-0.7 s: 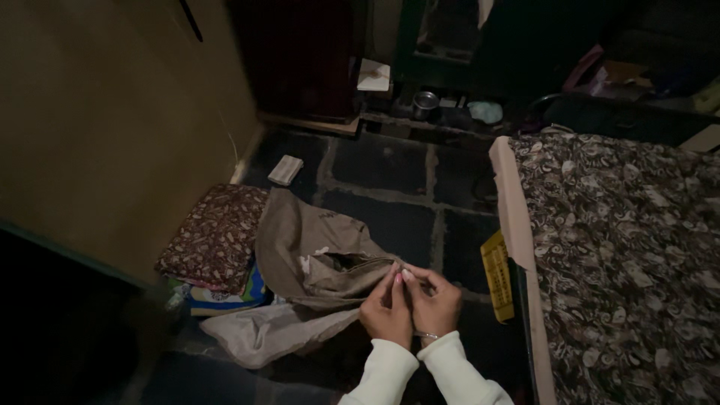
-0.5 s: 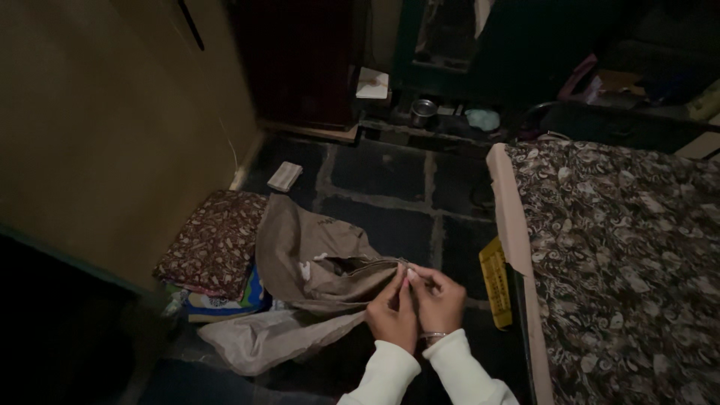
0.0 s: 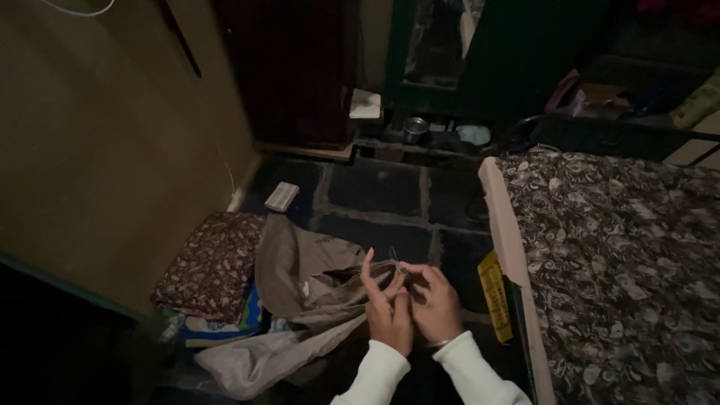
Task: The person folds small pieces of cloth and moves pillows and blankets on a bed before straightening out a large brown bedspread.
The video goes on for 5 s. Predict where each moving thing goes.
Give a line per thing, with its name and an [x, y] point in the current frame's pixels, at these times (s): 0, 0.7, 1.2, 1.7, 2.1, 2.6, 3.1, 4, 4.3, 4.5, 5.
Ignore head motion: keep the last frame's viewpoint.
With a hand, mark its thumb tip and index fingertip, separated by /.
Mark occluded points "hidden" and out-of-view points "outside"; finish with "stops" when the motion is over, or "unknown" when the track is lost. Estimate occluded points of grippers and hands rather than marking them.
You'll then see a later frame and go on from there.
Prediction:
large brown bedspread: [315, 298] [320, 301] [380, 289] [458, 288] [552, 313] [518, 271] [458, 201] [449, 253] [464, 259] stops
left hand: [399, 286]/[370, 250] [370, 271]/[369, 250] [370, 248]/[370, 246] [430, 306]/[429, 296] [443, 319]/[449, 300] [374, 190]/[384, 173] [321, 254]/[331, 245] [426, 323]/[406, 306] [378, 299]/[378, 290] [352, 279]/[352, 265] [388, 316]/[387, 304]
right hand: [402, 290]/[402, 266] [413, 261]/[415, 256] [453, 233]/[451, 226] [617, 214]/[621, 213] outside outside [683, 40]/[673, 44] [569, 97]/[562, 92] [597, 118]/[588, 114] [608, 131]/[599, 128] [585, 118]/[578, 113]

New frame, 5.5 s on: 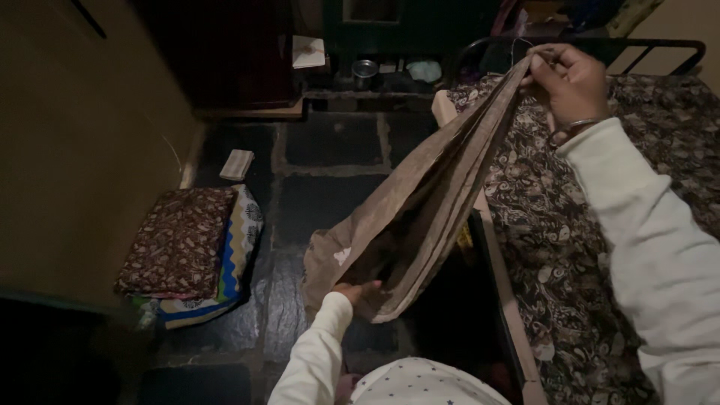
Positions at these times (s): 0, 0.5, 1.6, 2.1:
large brown bedspread: [422, 219] [416, 219] [384, 244] [417, 254]
left hand: [373, 293]/[370, 295] [308, 266]/[297, 266] [232, 260]/[228, 260] [307, 288]/[307, 279]
right hand: [537, 57]/[531, 53] [556, 69]/[551, 66] [534, 171]/[528, 167] [583, 211]/[580, 207]

